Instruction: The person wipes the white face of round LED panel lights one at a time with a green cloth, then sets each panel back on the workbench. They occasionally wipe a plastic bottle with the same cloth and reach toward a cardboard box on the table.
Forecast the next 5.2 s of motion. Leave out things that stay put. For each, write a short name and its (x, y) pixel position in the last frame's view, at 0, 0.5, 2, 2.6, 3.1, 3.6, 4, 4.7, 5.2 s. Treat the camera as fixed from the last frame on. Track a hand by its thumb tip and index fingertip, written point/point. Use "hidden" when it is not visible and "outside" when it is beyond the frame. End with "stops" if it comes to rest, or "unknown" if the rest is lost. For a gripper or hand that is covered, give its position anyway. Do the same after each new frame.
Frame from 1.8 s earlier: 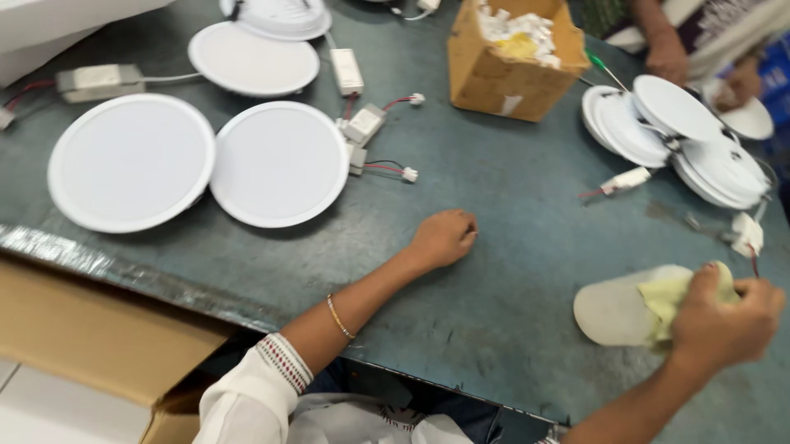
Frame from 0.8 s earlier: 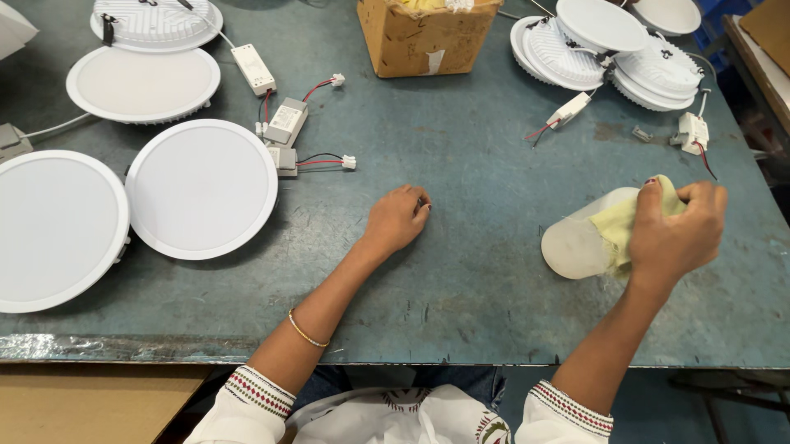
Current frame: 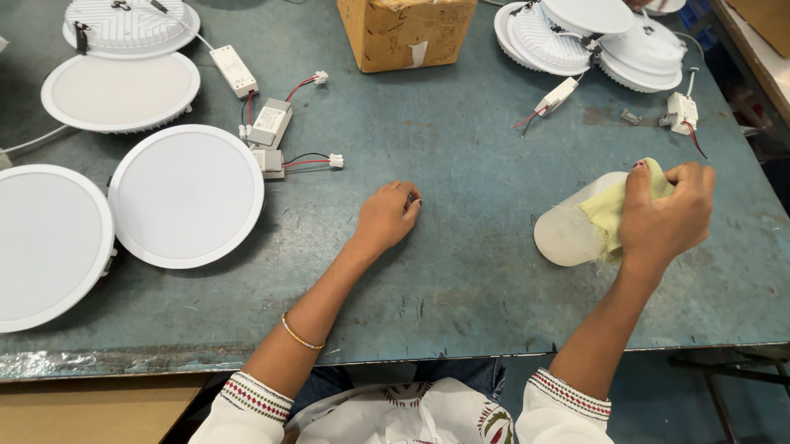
green cloth: (615, 210) (626, 203) (632, 207) (635, 209) (637, 211) (639, 209) (688, 268) (626, 179) (610, 212)
translucent white plastic bottle: (580, 222) (586, 221) (592, 222) (595, 223) (599, 218) (601, 214) (652, 227) (600, 198) (585, 213)
round white LED panel with wired driver: hidden hidden hidden hidden hidden hidden (257, 53) (268, 26) (239, 26)
left hand: (416, 203)/(414, 199) (427, 200)/(425, 196) (440, 203)/(438, 200) (442, 204)/(439, 201) (440, 202)/(438, 199) (397, 159)/(400, 151) (358, 145)/(359, 135) (261, 4)/(244, 54) (225, 22)/(224, 37)
right hand: (640, 181)/(659, 196) (651, 175)/(670, 187) (659, 183)/(677, 197) (662, 185)/(680, 198) (665, 182)/(683, 191) (674, 174)/(682, 178) (720, 223)/(704, 220) (653, 145)/(663, 150) (637, 166)/(650, 183)

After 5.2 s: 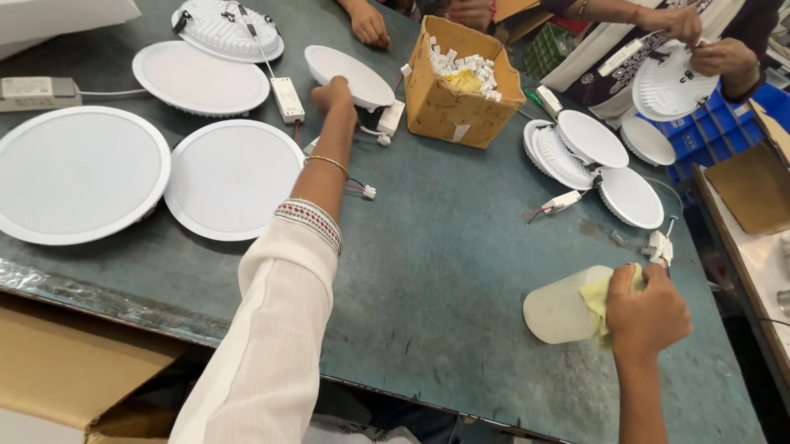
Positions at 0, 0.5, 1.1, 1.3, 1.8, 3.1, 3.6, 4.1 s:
green cloth: (602, 300) (694, 336) (381, 331) (393, 353) (391, 273) (267, 311) (340, 342) (357, 311)
round white LED panel with wired driver: (351, 76) (397, 158) (402, 297) (381, 302) (377, 296) (336, 274) (324, 264) (317, 278)
left hand: (339, 70)/(331, 79) (364, 114)/(353, 142) (381, 253)/(387, 260) (359, 250)/(374, 257) (343, 229)/(379, 232) (272, 205)/(334, 218) (301, 218)/(324, 210) (293, 223)/(323, 220)
right hand: (629, 268)/(637, 285) (746, 328)/(731, 313) (408, 313)/(426, 273) (406, 335)/(428, 294) (402, 268)/(422, 229) (285, 294)/(286, 248) (364, 319)/(383, 283) (369, 298)/(392, 265)

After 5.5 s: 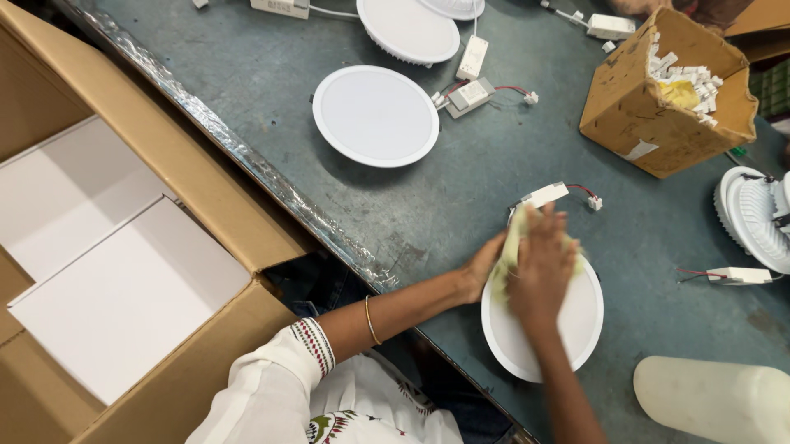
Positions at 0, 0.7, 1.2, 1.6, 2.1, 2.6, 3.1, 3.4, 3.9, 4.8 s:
green cloth: (512, 253) (454, 281) (528, 341) (457, 260) (539, 383) (466, 300) (326, 173) (323, 159) (307, 165) (535, 350)
round white LED panel with wired driver: (543, 308) (524, 305) (516, 295) (522, 285) (538, 290) (451, 178) (314, 121) (309, 109) (286, 96) (245, 31)
round white LED panel with wired driver: (375, 116) (375, 116) (375, 116) (375, 116) (375, 116) (375, 116) hidden hidden hidden (255, 50)
left hand: (517, 234)/(546, 239) (494, 225)/(531, 252) (509, 237)/(525, 234) (485, 209)/(524, 222) (532, 253)/(555, 228) (415, 66)/(447, 105) (231, 58)/(255, 89) (266, 88)/(252, 76) (250, 80)/(266, 89) outside/(217, 9)
right hand: (524, 264)/(534, 215) (468, 280)/(484, 243) (542, 328)/(577, 310) (478, 252)/(502, 215) (576, 361)/(558, 348) (459, 281)/(498, 268) (345, 174)/(335, 155) (341, 164)/(327, 136) (332, 176)/(311, 143) (553, 342)/(575, 318)

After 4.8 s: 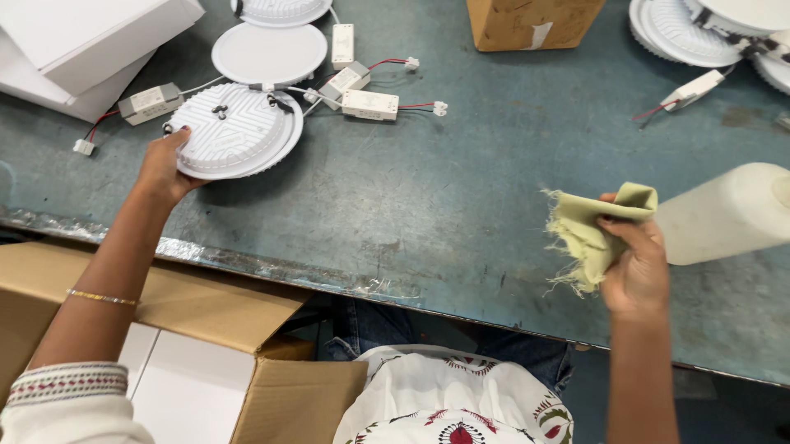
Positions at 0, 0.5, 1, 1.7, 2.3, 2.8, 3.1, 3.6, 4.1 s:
green cloth: (592, 234) (602, 237) (585, 272) (567, 203) (503, 179) stops
round white LED panel with wired driver: (244, 139) (242, 123) stops
left hand: (186, 126)/(199, 126) (191, 121)/(146, 81) (547, 225)/(537, 208) (555, 155)/(555, 158) (502, 133)/(500, 133) (513, 141)/(515, 151) (515, 148)/(515, 151) stops
right hand: (603, 221)/(609, 194) (634, 212)/(617, 191) (608, 212)/(550, 225) (613, 207)/(570, 195) (553, 142)/(506, 153) (513, 169)/(501, 159) stops

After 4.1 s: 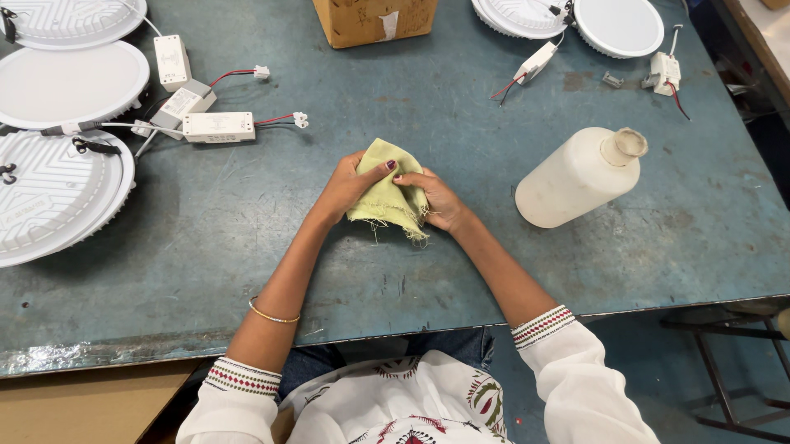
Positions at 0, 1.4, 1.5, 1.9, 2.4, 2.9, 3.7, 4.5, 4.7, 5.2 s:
left hand: (391, 164)/(393, 164) (386, 163)/(389, 163) (385, 163)/(388, 164) (390, 174)/(395, 175) (389, 183)/(397, 174) (390, 189)/(396, 173) (390, 190)/(394, 169) (386, 180)/(388, 166) (388, 179)/(387, 165) (364, 145)/(364, 152)

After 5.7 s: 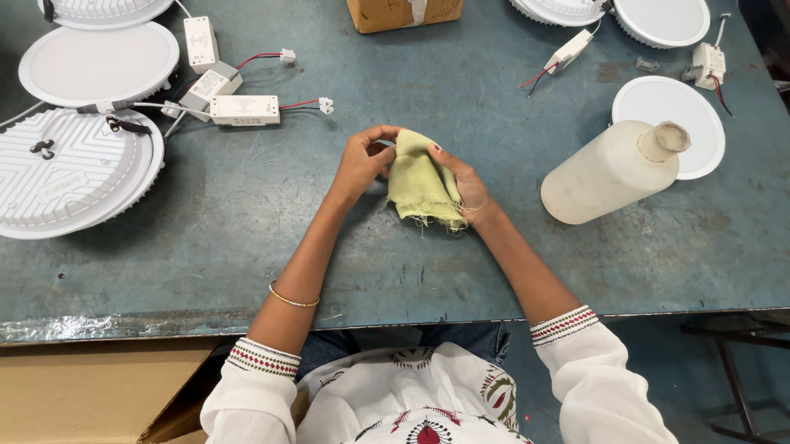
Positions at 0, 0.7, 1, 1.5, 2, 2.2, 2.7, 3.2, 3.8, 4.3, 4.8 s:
green cloth: (422, 180) (441, 189) (435, 189) (438, 187) (433, 203) (433, 200) (425, 194) (417, 191) stops
left hand: (393, 150)/(405, 134) (404, 142)/(409, 132) (403, 140)/(403, 133) (409, 141)/(409, 135) (184, 266)/(250, 219) (270, 396)/(325, 351) (332, 404)/(349, 369) (366, 391)/(364, 371) (358, 391)/(352, 383) (393, 367)/(400, 348) (363, 410)/(431, 358)
right hand: (436, 147)/(409, 152) (456, 135)/(412, 145) (450, 136)/(404, 139) (452, 138)/(405, 143) (439, 158)/(411, 178) (441, 157)/(415, 174) (433, 152)/(410, 168) (425, 151)/(406, 165) (423, 153)/(405, 166) stops

